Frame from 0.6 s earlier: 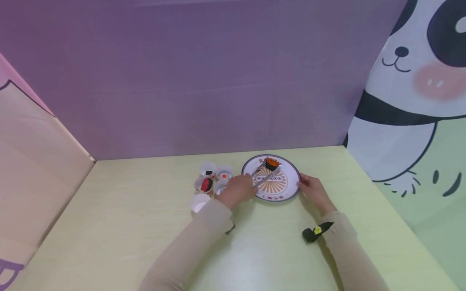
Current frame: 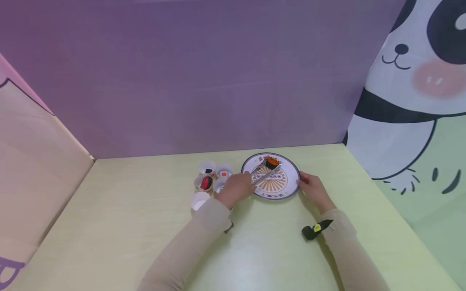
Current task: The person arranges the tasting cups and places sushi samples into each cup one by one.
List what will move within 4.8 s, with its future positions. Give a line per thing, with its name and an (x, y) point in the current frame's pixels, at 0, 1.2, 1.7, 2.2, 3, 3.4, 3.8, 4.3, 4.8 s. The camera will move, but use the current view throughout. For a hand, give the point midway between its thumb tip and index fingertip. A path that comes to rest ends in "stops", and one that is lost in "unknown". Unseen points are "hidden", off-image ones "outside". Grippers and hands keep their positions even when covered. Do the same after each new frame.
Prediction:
metal tongs: (256, 178) (245, 178) (230, 183) (210, 192) (185, 201) (176, 209) (170, 213) (169, 216) (167, 217)
orange roe sushi with seaweed wrap: (272, 162) (267, 160) (253, 166) (237, 172) (215, 178) (208, 187) (204, 191) (201, 194) (198, 194)
left hand: (253, 185) (239, 185) (222, 192) (202, 201) (174, 213) (165, 223) (158, 228) (156, 230) (155, 231)

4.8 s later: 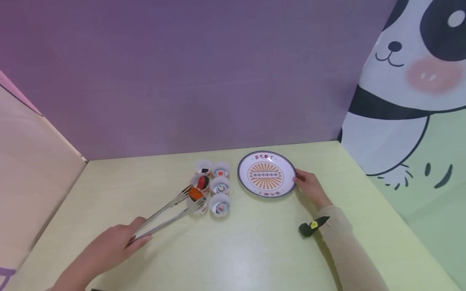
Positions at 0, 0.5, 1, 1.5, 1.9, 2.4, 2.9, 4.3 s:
metal tongs: (163, 218) (164, 219) (164, 218) (163, 218) (161, 217) (155, 198) (157, 189) (170, 197)
orange roe sushi with seaweed wrap: (195, 194) (196, 195) (195, 194) (196, 204) stops
left hand: (151, 233) (152, 234) (152, 234) (152, 234) (152, 232) (148, 215) (152, 202) (169, 211)

